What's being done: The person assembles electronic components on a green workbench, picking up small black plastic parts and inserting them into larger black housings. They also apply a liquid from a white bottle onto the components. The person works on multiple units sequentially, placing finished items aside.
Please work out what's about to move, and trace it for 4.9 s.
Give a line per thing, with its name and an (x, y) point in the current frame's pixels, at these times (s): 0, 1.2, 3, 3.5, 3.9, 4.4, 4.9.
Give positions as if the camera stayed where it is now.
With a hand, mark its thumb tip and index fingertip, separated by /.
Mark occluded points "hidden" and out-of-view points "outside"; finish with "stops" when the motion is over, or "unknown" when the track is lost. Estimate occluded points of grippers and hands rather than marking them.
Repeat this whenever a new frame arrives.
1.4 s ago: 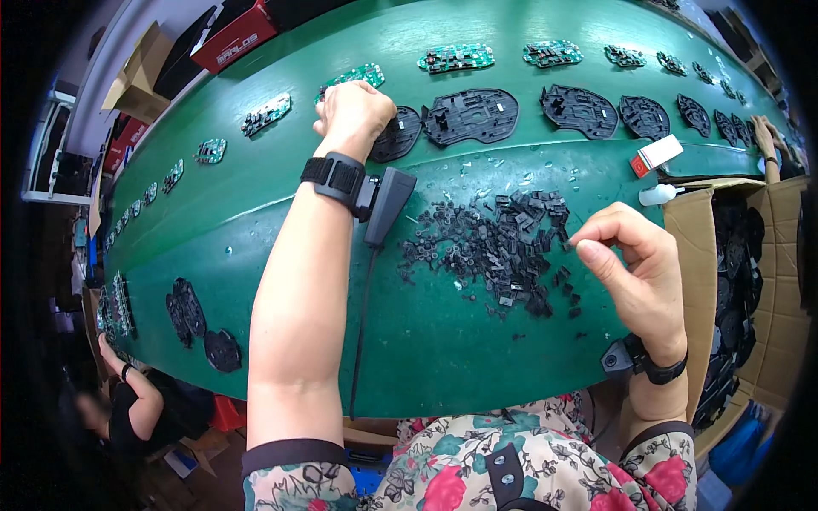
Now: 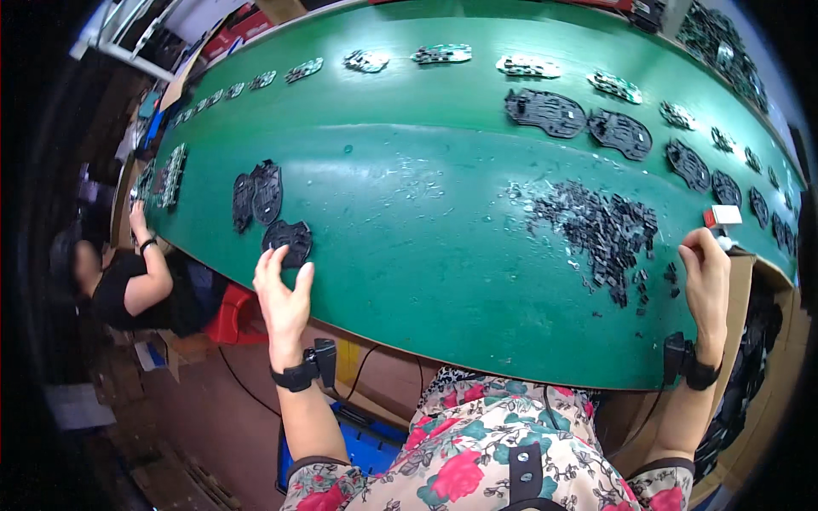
black plastic mouse housing: (288, 243) (436, 166) (495, 94) stops
left hand: (306, 269)/(281, 249) (439, 214)/(421, 192) (491, 184)/(487, 182) (511, 188)/(507, 182) (498, 103)/(494, 101) (492, 91)/(491, 87) (485, 90)/(477, 84)
right hand: (686, 250)/(687, 243) (559, 102)/(566, 103) (558, 173)/(563, 161) (530, 183)/(534, 185) (568, 162)/(573, 160) (612, 219)/(620, 216) (612, 231)/(620, 226)

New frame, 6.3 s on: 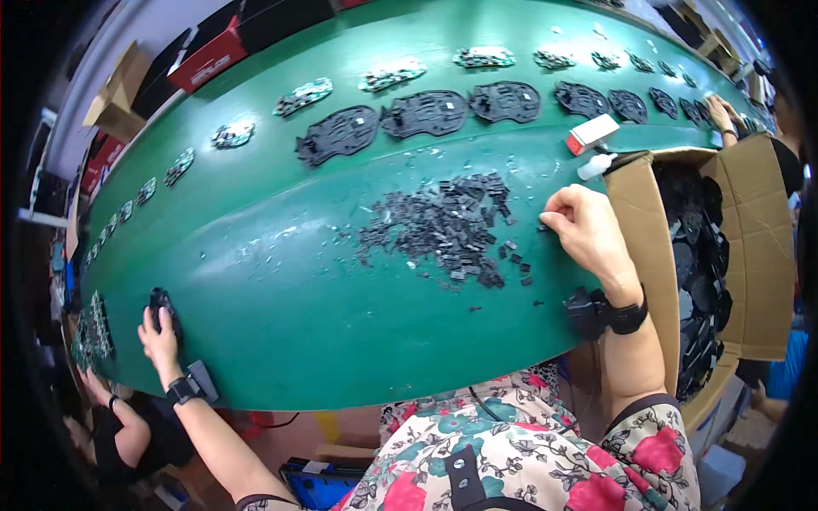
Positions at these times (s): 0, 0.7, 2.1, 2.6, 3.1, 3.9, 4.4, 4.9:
black plastic mouse housing: (164, 314) (260, 228) (250, 244) (289, 166) stops
black plastic mouse housing: (171, 330) (292, 258) (244, 288) stops
left hand: (161, 312)/(145, 308) (310, 294)/(289, 246) (255, 285)/(244, 267) (275, 194)/(275, 178) (273, 189)/(277, 173) (310, 176)/(309, 169) (302, 146)/(299, 143) (305, 145)/(302, 143)
right hand: (547, 218)/(552, 215) (376, 111)/(379, 108) (374, 99)/(374, 98) (348, 217)/(351, 211) (333, 234)/(328, 228) (323, 168)/(322, 160) (425, 200)/(426, 182) (448, 220)/(448, 200)

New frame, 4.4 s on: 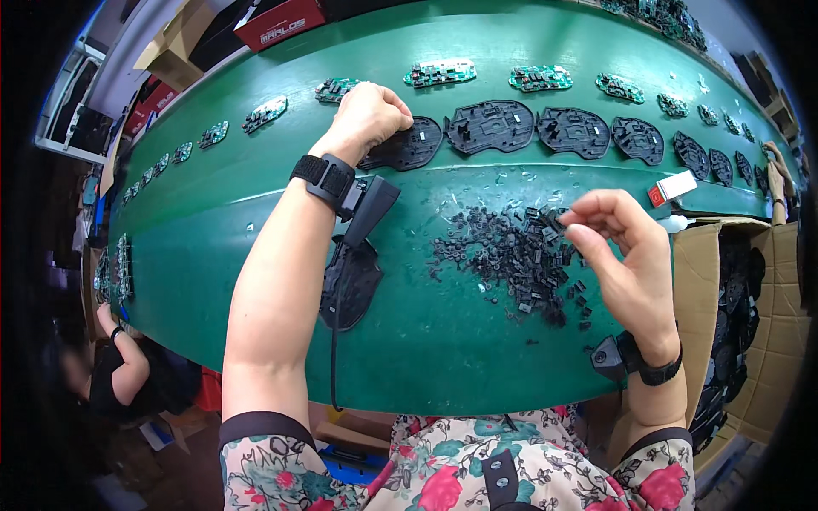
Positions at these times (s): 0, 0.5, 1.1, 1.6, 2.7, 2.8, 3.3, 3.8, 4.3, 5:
black plastic mouse housing: (350, 284) (350, 284) (350, 284) (350, 284) (321, 276) (320, 278) (290, 222) (322, 148) (308, 148) (308, 148)
left hand: (405, 124)/(402, 120) (409, 124)/(405, 121) (404, 125)/(399, 121) (385, 110)/(374, 106) (346, 264)/(334, 232) (344, 260)/(337, 235) (277, 198)/(266, 200) (303, 143)/(288, 157) (360, 193)/(354, 185) (402, 219)/(393, 215)
right hand: (573, 228)/(575, 209) (582, 251)/(585, 231) (591, 254)/(595, 236) (631, 262)/(633, 259) (594, 239)/(589, 234) (548, 207)/(542, 201) (422, 123)/(424, 122) (426, 120)/(427, 115) (440, 109)/(438, 109) (471, 214)/(475, 208)

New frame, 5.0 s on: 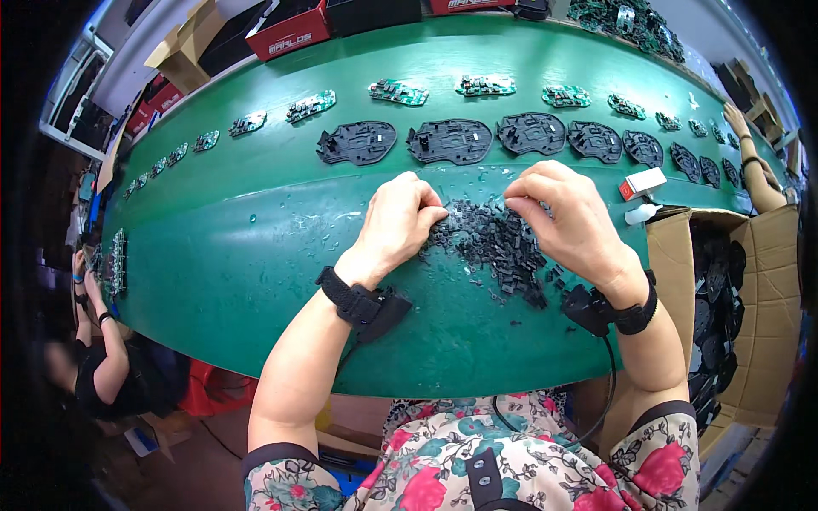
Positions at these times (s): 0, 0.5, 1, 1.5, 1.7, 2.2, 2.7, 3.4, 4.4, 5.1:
small black plastic part: (507, 204) (441, 212) hidden hidden hidden hidden (417, 200) (488, 211) hidden hidden
left hand: (440, 212)/(432, 208) (431, 215)/(426, 216) (413, 206)/(441, 207) (395, 207)/(411, 213) (394, 231)/(408, 241) (389, 232)/(401, 243) (407, 202)/(410, 204) (378, 131)/(373, 131) (377, 131)/(369, 129) (371, 127)/(370, 123)
right hand: (515, 202)/(517, 198) (454, 212)/(456, 204) (438, 215)/(433, 207) (421, 228)/(421, 221) (411, 241)/(403, 220) (412, 238)/(410, 227) (441, 204)/(434, 197) (506, 221)/(498, 210) unknown

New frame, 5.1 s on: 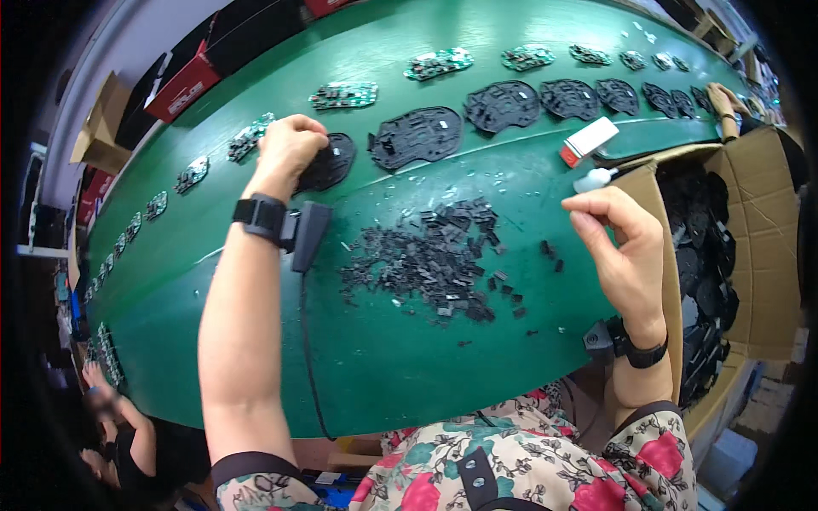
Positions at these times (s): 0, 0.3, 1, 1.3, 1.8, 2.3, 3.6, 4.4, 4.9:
left hand: (320, 142)/(317, 137) (271, 181)/(272, 180) (272, 249)/(280, 246) (274, 228)/(285, 228) (277, 229)/(288, 229) (281, 227)/(292, 230) (263, 212)/(271, 209) (263, 215)/(269, 216) (244, 289)/(256, 294)
right hand: (576, 218)/(571, 208) (565, 241)/(568, 229) (544, 242)/(544, 236) (505, 202)/(498, 196) (342, 135)/(345, 129) (363, 137)/(370, 128) (617, 378)/(618, 365) (530, 422)/(522, 423) (551, 415)/(538, 420)

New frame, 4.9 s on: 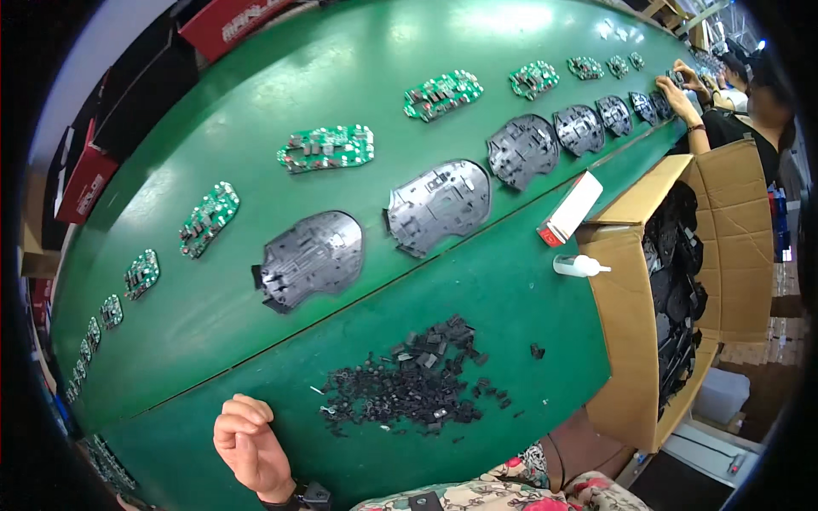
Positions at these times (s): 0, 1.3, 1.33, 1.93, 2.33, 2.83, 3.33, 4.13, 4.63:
stack of black mouse housings: hidden (696, 235) (696, 235) (690, 232) (688, 243) (692, 244) (745, 274) outside (200, 454)
left hand: (240, 434)/(251, 431) (655, 266)/(665, 201) (645, 262)/(655, 191) (662, 224)/(686, 178) (656, 246)/(662, 205) (663, 238)/(676, 220) (716, 247)/(737, 235) (372, 503)/outside (190, 448)/(164, 425)
right hand: (542, 419)/(530, 424) (676, 305)/(712, 256) (664, 299)/(699, 246) (668, 265)/(689, 239) (676, 271)/(694, 241) (683, 266)/(692, 249) (733, 298)/(752, 274) (498, 500)/outside (270, 458)/(219, 445)

